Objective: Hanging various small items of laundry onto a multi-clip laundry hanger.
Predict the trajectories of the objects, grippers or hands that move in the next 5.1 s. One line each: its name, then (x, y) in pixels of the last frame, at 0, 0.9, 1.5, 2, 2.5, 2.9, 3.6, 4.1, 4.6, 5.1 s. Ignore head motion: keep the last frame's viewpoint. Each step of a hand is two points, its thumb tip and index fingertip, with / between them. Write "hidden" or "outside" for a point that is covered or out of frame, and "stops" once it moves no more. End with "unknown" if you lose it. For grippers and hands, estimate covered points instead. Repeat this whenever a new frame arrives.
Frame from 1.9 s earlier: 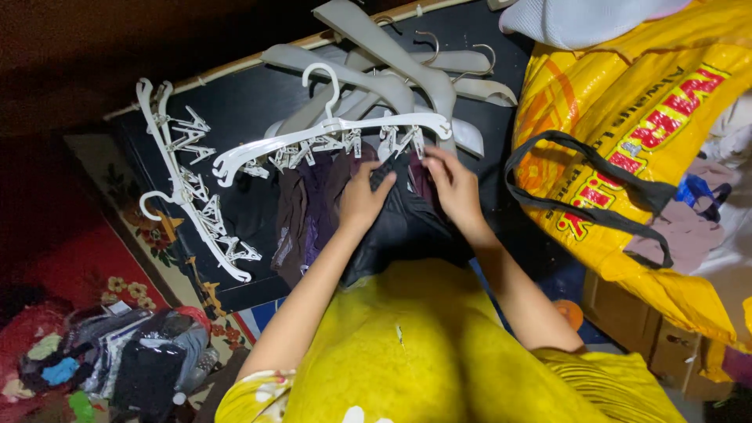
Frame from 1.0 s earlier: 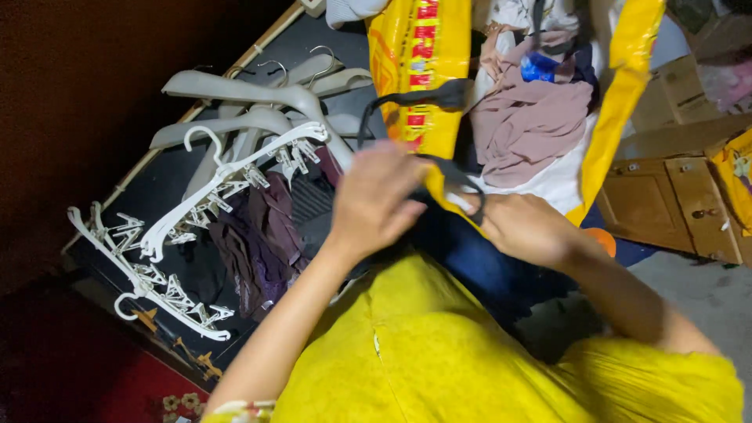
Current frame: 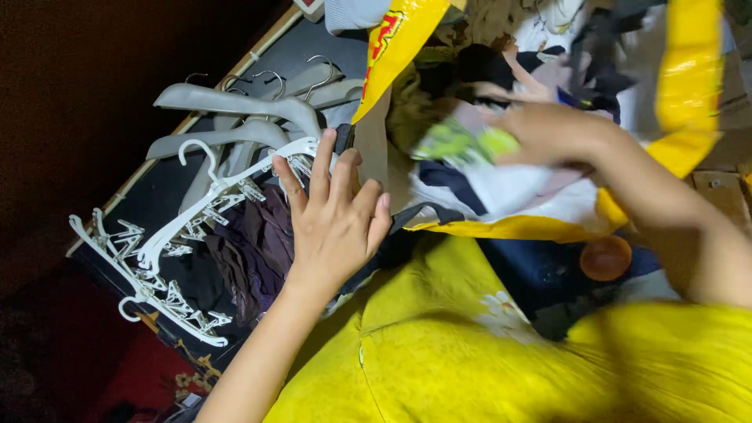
large yellow shopping bag: (529, 123) (535, 103) (519, 97) (530, 98) (516, 92) (522, 95) (543, 99) (537, 110) (543, 101) (551, 106)
white sock with yellow toe, heel and cuff: hidden hidden hidden hidden hidden hidden hidden hidden outside (538, 87)
black garment: (493, 68) hidden hidden (523, 62) (408, 123) stops
navy blue garment: (452, 186) (452, 186) (452, 186) (452, 186) (452, 186) (631, 113) (528, 169) stops
dusty pink garment: (482, 118) (507, 135) (507, 135) (507, 135) (507, 135) (507, 135) (507, 135) (507, 135) (507, 135) hidden
white patterned garment: (550, 26) (550, 26) (550, 26) (550, 26) (550, 26) (550, 26) (550, 26) (550, 26) (547, 39) (495, 118)
left hand: (385, 195)/(367, 194) (390, 201)/(378, 199) (388, 200)/(377, 192) (388, 199)/(378, 190) (392, 204)/(384, 192) (390, 206)/(381, 193) (389, 210)/(377, 204) (395, 208)/(387, 185) (385, 211)/(382, 181) (387, 214)/(388, 185)

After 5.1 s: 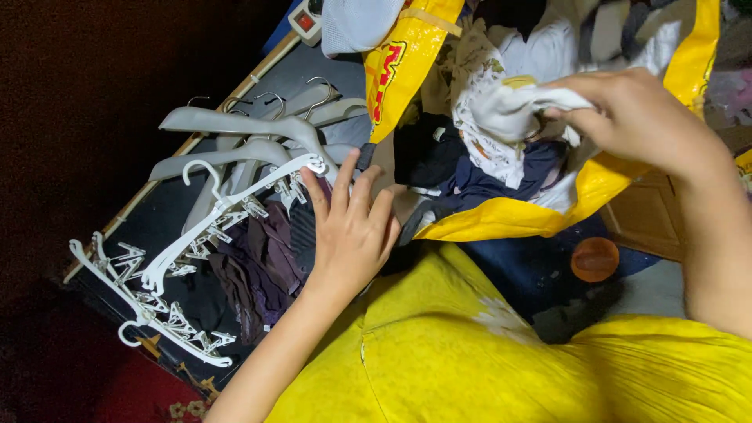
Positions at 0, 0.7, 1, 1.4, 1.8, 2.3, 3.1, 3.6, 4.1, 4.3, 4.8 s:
large yellow shopping bag: (535, 123) (474, 95) stops
white sock with yellow toe, heel and cuff: (523, 103) (252, 293) (179, 381) (202, 354) (233, 353) (261, 352) (303, 302) (310, 272) (303, 282) stops
left hand: (392, 218)/(392, 191) (135, 314)/(156, 289) (88, 383)/(102, 352) (220, 352)/(205, 333) (164, 365)/(191, 323) (229, 315)/(243, 286) (286, 335)/(291, 327) (308, 274)/(300, 262) (298, 278)/(300, 270) stops
right hand: (552, 118)/(543, 98) (389, 265)/(373, 270) outside/(221, 421) (157, 345)/(164, 335) (255, 271)/(255, 261) (265, 407)/(263, 396) (302, 259)/(312, 257) (303, 247)/(302, 246) (278, 191)/(274, 174) (282, 186)/(285, 177) (282, 187)/(286, 176)

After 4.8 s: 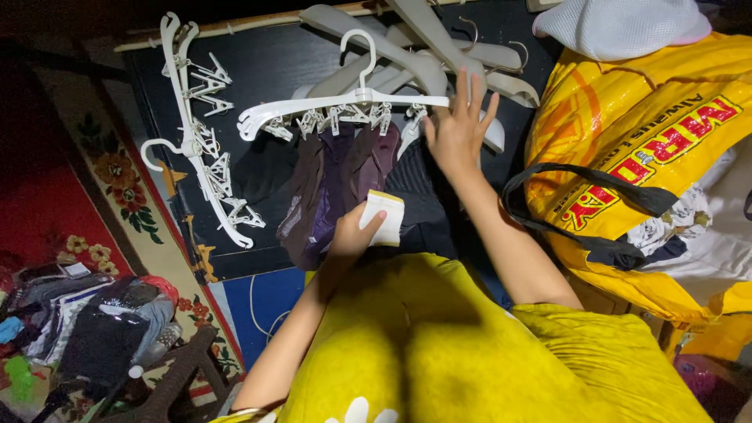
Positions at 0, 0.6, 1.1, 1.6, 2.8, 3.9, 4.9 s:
white multi-clip hanger with dark laundry: (362, 99) (362, 100) (358, 116) (358, 112) (347, 138) (338, 166) (341, 170)
white sock with yellow toe, heel and cuff: (383, 219) (386, 214) (403, 177) (395, 181) (403, 189) (357, 222) (365, 224)
left hand: (383, 213)/(384, 206) (385, 202)/(379, 202) (415, 149)/(410, 132) (406, 144)/(404, 133) (416, 165)/(423, 146) (360, 211)/(357, 202) (377, 207)/(372, 196)
right hand: (425, 123)/(438, 117) (418, 120)/(426, 117) (419, 139)/(428, 135) (409, 154)/(422, 150) (422, 160)/(424, 158) (390, 211)/(384, 185) (409, 209)/(393, 195)

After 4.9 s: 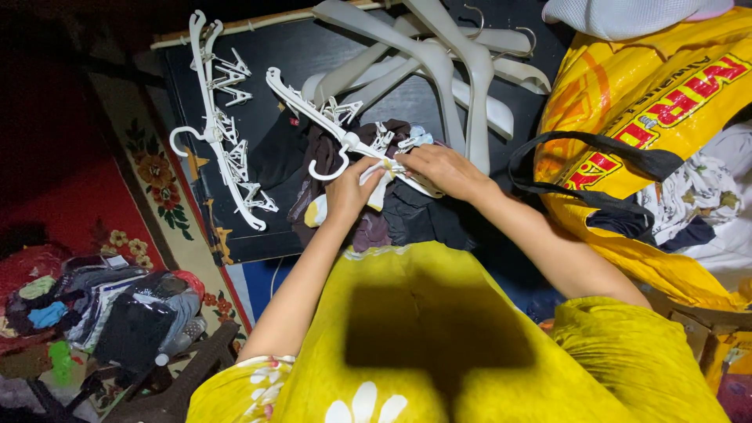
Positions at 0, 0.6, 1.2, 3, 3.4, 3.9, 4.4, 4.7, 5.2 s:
white multi-clip hanger with dark laundry: (351, 143) (351, 142) (351, 134) (359, 124) stops
white sock with yellow toe, heel and cuff: (371, 188) (386, 192) (381, 152) (441, 51) stops
plain white sock: hidden hidden hidden hidden (745, 212) (563, 214) (448, 215) (458, 155) outside
left hand: (384, 172)/(379, 162) (398, 169)/(394, 156) (362, 142)/(358, 140) (346, 118)/(356, 110) (506, 188)/(501, 92) (355, 174)/(350, 176) (435, 207)/(437, 168) (446, 178)/(439, 164) (398, 39)/(392, 17)
right hand: (414, 172)/(398, 158) (407, 179)/(404, 152) (410, 159)/(413, 148) unknown

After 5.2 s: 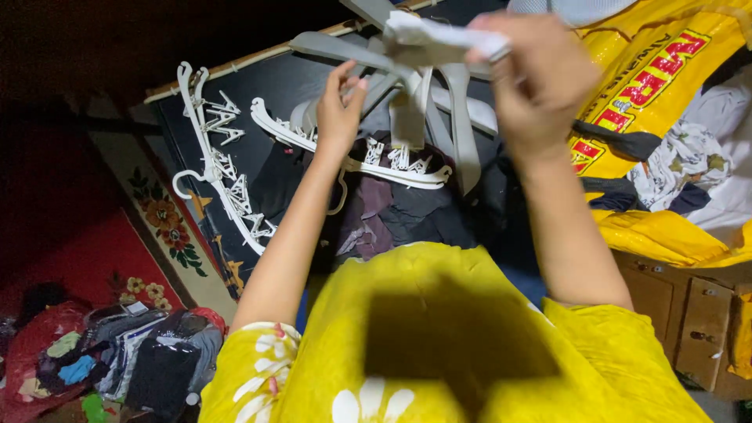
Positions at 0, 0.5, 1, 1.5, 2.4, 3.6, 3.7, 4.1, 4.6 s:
white multi-clip hanger with dark laundry: (350, 165) (337, 157) (347, 160) (347, 161) (348, 162) (344, 161) (357, 163) (342, 156) (340, 187)
plain white sock: (441, 41) (406, 91) (410, 91) (414, 97) (411, 101) (406, 103) (403, 103) (403, 103) (397, 137)
left hand: (371, 89)/(362, 70) (396, 124)/(399, 137) (408, 126)/(390, 101) (408, 143)/(397, 105) (405, 151)/(400, 122) (399, 150)/(391, 118) (373, 139)/(362, 112) (271, 193)/(269, 184) (295, 197)/(271, 168)
right hand: (486, 37)/(489, 33) (398, 143)/(394, 131) (402, 151)/(412, 155) (406, 173)/(410, 170) (408, 174)/(414, 177) (409, 171)/(414, 174) (411, 174)/(418, 170) (404, 190)/(410, 182) (434, 203)/(440, 198)

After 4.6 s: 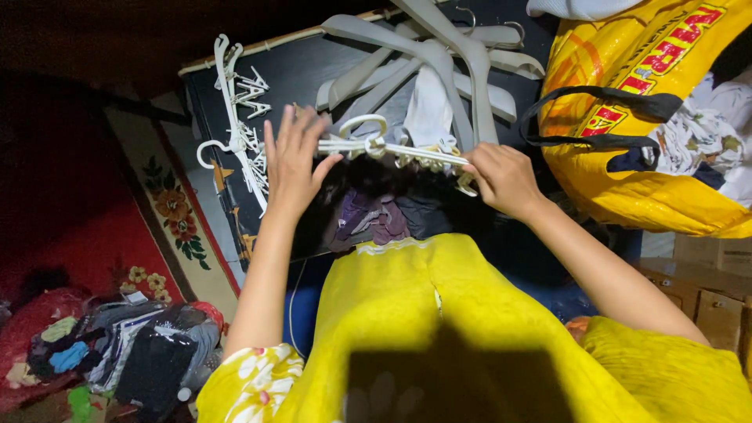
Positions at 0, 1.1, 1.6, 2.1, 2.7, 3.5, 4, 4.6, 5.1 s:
white multi-clip hanger with dark laundry: (375, 148) (384, 160) (379, 77) (378, 76) (376, 86) (428, 75) (458, 40) (454, 45) (457, 48)
plain white sock: (428, 112) (442, 218) hidden hidden hidden hidden hidden hidden hidden
left hand: (332, 153)/(315, 120) (320, 185)/(297, 180) (348, 94)/(335, 88) (342, 90)/(333, 76) (374, 162)/(365, 149) (337, 107)/(301, 89) (311, 125)/(291, 86) (315, 126)/(301, 73) (337, 130)/(323, 101)
right hand: (465, 167)/(471, 162) (516, 155)/(528, 143) (447, 81)/(455, 70) (376, 156)/(374, 143) (385, 93)/(394, 73) (446, 95)/(463, 88) (503, 68)/(504, 53) (486, 74)/(499, 51) (494, 75)/(505, 55)

